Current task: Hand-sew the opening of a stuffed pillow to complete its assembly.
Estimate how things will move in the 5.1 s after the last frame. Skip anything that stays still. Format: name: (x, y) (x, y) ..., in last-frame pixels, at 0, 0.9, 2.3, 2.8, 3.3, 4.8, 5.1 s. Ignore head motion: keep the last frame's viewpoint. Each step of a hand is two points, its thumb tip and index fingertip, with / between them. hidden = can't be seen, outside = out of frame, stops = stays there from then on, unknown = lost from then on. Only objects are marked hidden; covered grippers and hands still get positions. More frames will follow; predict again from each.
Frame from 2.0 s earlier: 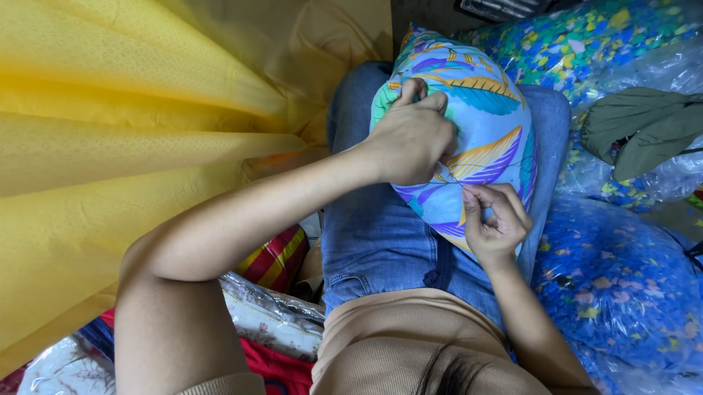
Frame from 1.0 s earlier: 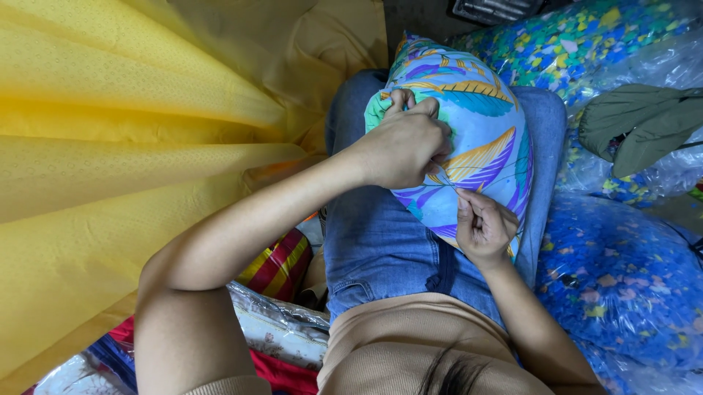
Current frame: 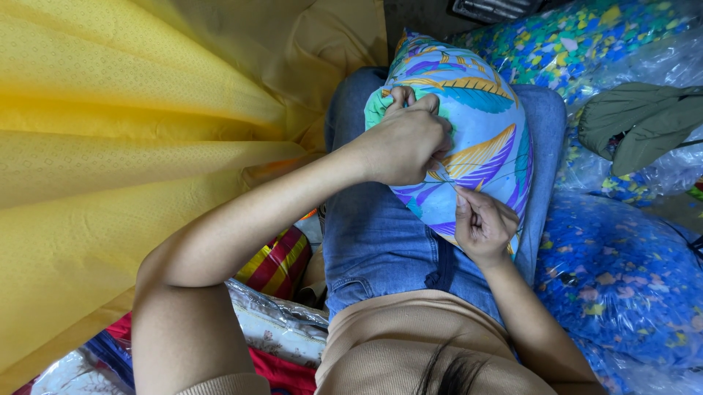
blue leaf-print stuffed pillow: (461, 136) (462, 138) (464, 156) (461, 152) (457, 156) (493, 162) (488, 178)
left hand: (436, 165)/(429, 163) (438, 165)/(433, 164) (406, 12)/(410, 17) unknown
right hand: (462, 192)/(457, 183) (455, 186)/(451, 187) (480, 267)/(535, 249) (509, 290)/(526, 298) (512, 306)/(525, 306) (588, 210)/(569, 210) (520, 175)/(526, 168)

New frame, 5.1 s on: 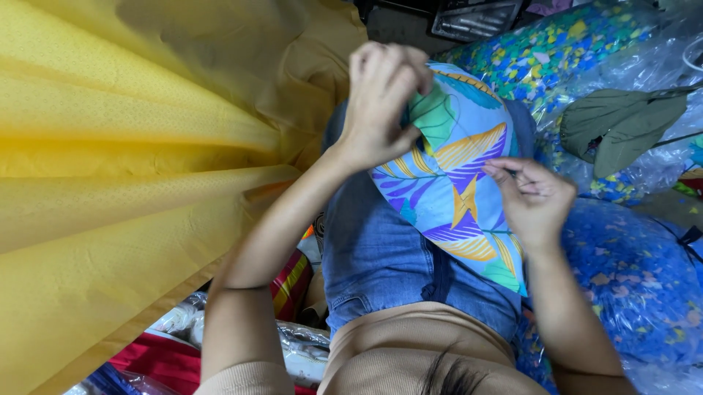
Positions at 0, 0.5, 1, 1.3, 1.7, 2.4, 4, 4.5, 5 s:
blue leaf-print stuffed pillow: (453, 162) (438, 158) (507, 75) (450, 89) (456, 138) (467, 121) (449, 115) (440, 109) (464, 74)
left hand: (407, 127)/(421, 96) (443, 230)/(446, 218) (400, 197)/(408, 202) outside/(316, 8) (439, 23)/(435, 18) (453, 88)/(441, 98) (473, 187)/(469, 108) (489, 219)/(468, 183) (402, 179)/(407, 171)
right hand: (492, 164)/(496, 157) (436, 115)/(437, 37) unknown

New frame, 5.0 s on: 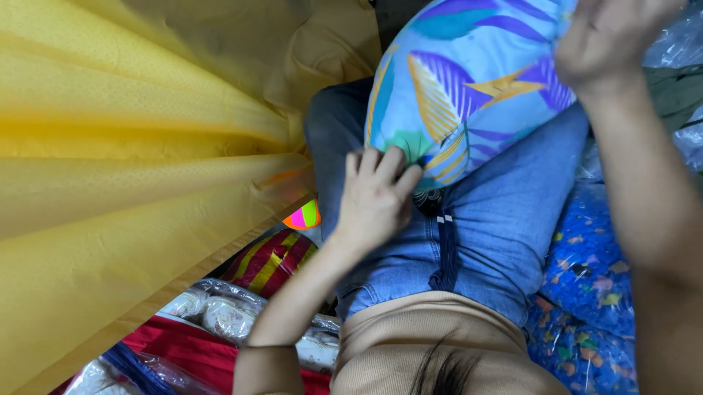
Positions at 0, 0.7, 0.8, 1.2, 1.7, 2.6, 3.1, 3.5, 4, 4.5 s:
blue leaf-print stuffed pillow: (472, 82) (462, 131) (454, 126) (455, 127) (452, 129) (453, 128) (457, 129) (461, 127) (462, 131) (474, 135)
sewing needle with thread: hidden hidden hidden (453, 154) (444, 161) (442, 160) (438, 162) (431, 162) hidden hidden
left hand: (408, 188)/(413, 181) (406, 153)/(393, 150) (406, 162)/(390, 156) (442, 156)/(438, 159) (414, 137)/(410, 146) (416, 145)/(411, 151) (422, 143)/(415, 149) (431, 147)/(424, 140) (472, 164)/(482, 170) (441, 150)/(442, 159)

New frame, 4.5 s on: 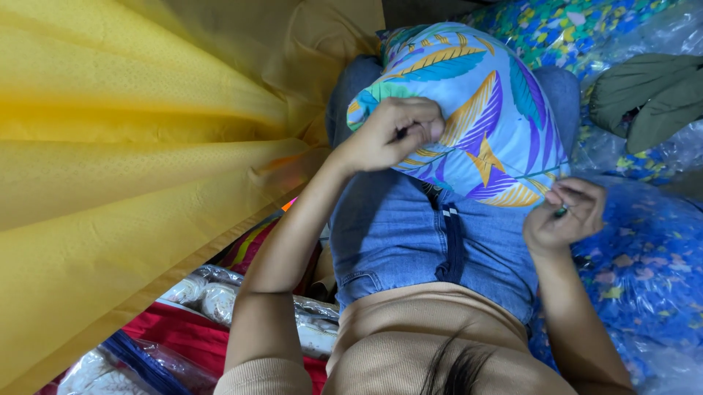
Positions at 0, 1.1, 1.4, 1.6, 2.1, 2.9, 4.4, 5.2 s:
blue leaf-print stuffed pillow: (470, 115) (473, 112) (464, 107) (455, 109) (445, 109) (444, 109) (442, 108) (461, 112)
sewing needle with thread: hidden hidden hidden hidden (433, 142) (428, 143) (411, 148) (346, 82)
left hand: (435, 130)/(436, 141) (408, 143)/(424, 127) (401, 153)/(412, 148) (408, 162)/(405, 154) (401, 159)/(395, 152) (407, 151)/(398, 152) (387, 157)/(393, 150) (308, 55)/(306, 62)
right hand: (566, 189)/(560, 188) (574, 193)/(568, 194) (683, 216)/(662, 198) (573, 144)/(562, 154) (466, 135)/(450, 138) (455, 139)/(442, 139) (428, 142)/(427, 148) (495, 187)/(529, 167)

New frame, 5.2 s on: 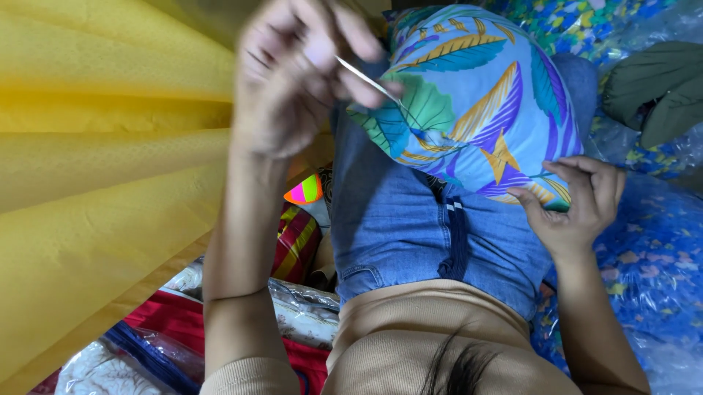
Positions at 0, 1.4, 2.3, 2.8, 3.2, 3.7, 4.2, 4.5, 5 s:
blue leaf-print stuffed pillow: (481, 108) (485, 123) (425, 51) (425, 51) (425, 51) (425, 51) (473, 101) stops
sewing needle with thread: (366, 78) hidden hidden hidden hidden (660, 60) (449, 138) (444, 138) (442, 138)
left hand: (325, 48)/(321, 54) (417, 142)/(392, 161) (379, 128)/(329, 163) (672, 162)/(571, 184) outside/(652, 167) (514, 193)/(535, 138) (414, 124)/(419, 113) (419, 126)/(417, 118) (420, 124)/(417, 118)
right hand: (511, 186)/(548, 166) (555, 206)/(602, 243) (612, 195)/(583, 169) outside/(505, 29) unknown

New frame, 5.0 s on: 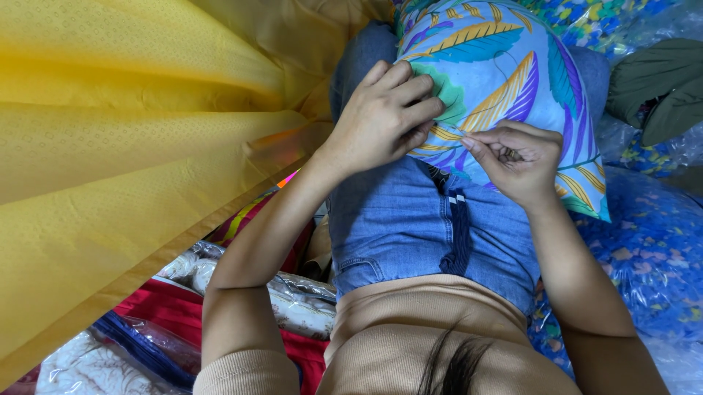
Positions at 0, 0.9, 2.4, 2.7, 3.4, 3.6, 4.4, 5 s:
blue leaf-print stuffed pillow: (492, 97) (492, 99) (518, 108) (509, 100) (501, 90) stops
left hand: (434, 118)/(431, 112) (427, 126)/(428, 114) (509, 203)/(489, 211) (456, 147)/(456, 132) (431, 123)/(432, 113) (434, 122)/(432, 113) (440, 130)/(433, 114) (442, 116)/(442, 116)
right hand: (463, 139)/(467, 137) (453, 134)/(454, 134) (502, 199)/(499, 207) (617, 98)/(610, 92) (483, 125)/(475, 119) (482, 123)/(474, 119) (470, 120)/(462, 121) (467, 121)/(462, 125)

